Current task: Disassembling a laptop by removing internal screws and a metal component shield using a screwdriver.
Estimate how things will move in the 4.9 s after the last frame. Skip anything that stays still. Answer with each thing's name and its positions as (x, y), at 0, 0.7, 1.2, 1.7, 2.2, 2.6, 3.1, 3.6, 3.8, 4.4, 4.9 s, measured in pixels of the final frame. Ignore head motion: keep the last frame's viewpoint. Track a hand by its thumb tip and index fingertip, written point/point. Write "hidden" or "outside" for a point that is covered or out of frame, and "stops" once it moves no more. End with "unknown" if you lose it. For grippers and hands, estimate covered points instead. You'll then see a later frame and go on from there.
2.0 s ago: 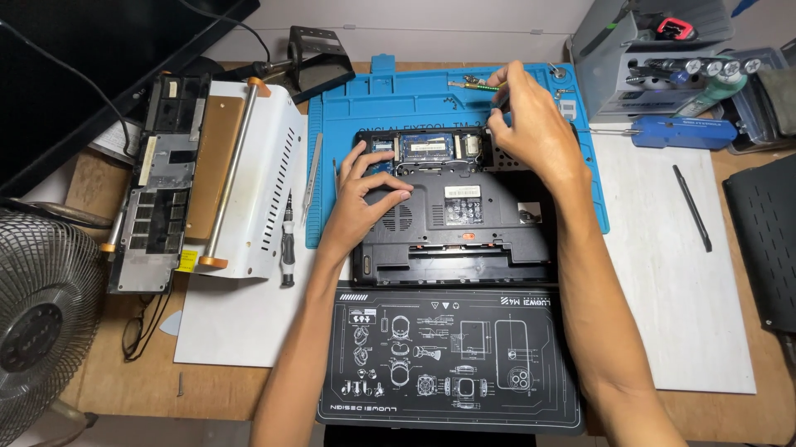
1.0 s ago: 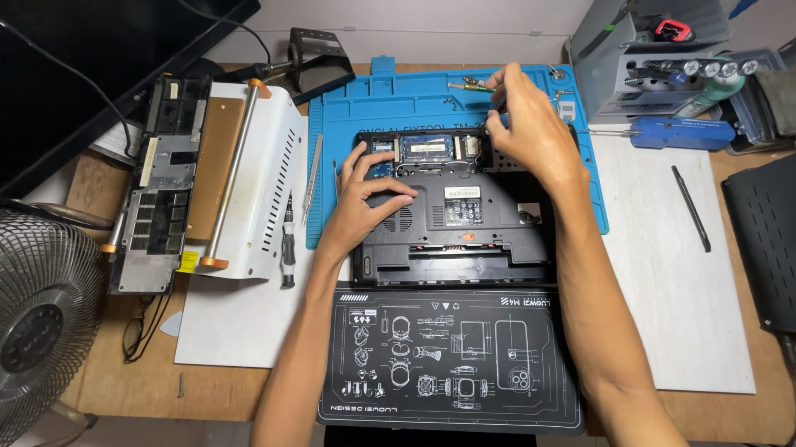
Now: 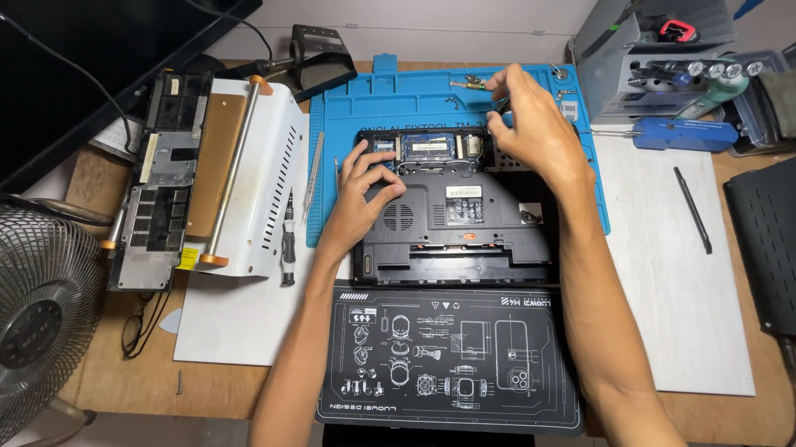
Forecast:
black precision screwdriver: (501, 106) (503, 107) (502, 106) (502, 106) (496, 106) (498, 106) (498, 106) (498, 106) (499, 104) (496, 110) (418, 126)
left hand: (403, 186)/(402, 192) (368, 162)/(369, 169) (370, 163)/(367, 164) (361, 167)/(366, 166) (360, 165)/(368, 165) (361, 165)/(368, 164) (360, 165)/(369, 163) (361, 164)/(368, 164) (361, 164)/(367, 163) (365, 162)/(368, 159) (371, 163)/(373, 160)
right hand: (491, 115)/(495, 95) (497, 116)/(498, 95) (497, 117)/(496, 95) (496, 115)/(497, 98) (497, 111)/(492, 99) (502, 117)/(495, 98) (503, 116)/(496, 101) (500, 117)/(496, 100) (500, 120)/(496, 95) (496, 122)/(495, 102) (412, 133)/(420, 117)

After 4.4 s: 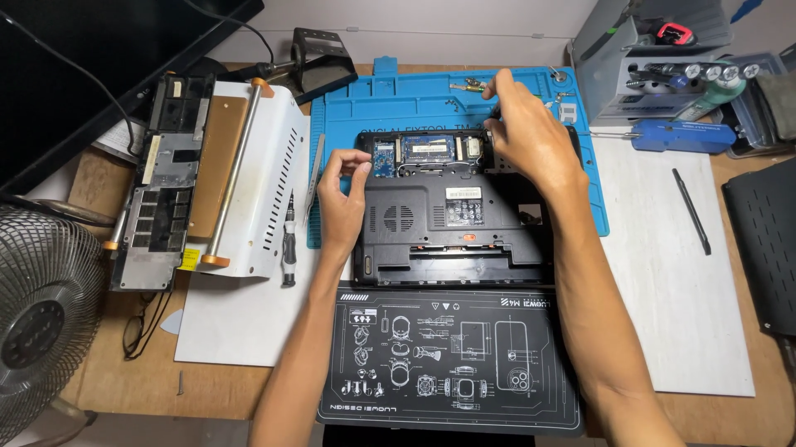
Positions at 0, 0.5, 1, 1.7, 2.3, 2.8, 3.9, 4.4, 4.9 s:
black precision screwdriver: (495, 112) (418, 127) (405, 142) (407, 142) (406, 143) (428, 112) (404, 108) stops
left hand: (365, 164)/(369, 160) (371, 164)/(373, 162) (369, 159)/(366, 158) (366, 159)/(362, 155) (372, 160)/(365, 148) (344, 153)/(358, 144) (337, 151)/(359, 148) stops
right hand: (495, 124)/(494, 104) (412, 135)/(420, 119) (400, 149)/(402, 129) (396, 149)/(399, 132) (396, 151)/(398, 128) (432, 118)/(432, 66) (413, 122)/(396, 91) (384, 114)/(405, 105) (379, 114)/(403, 96)

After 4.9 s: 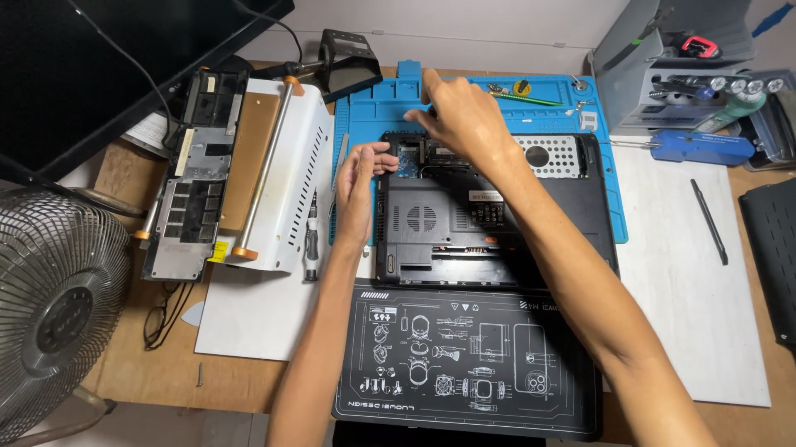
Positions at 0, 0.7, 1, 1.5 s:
right hand: (408, 115)/(433, 99) (410, 116)/(433, 97) (412, 110)/(434, 96) (431, 120)/(424, 102)

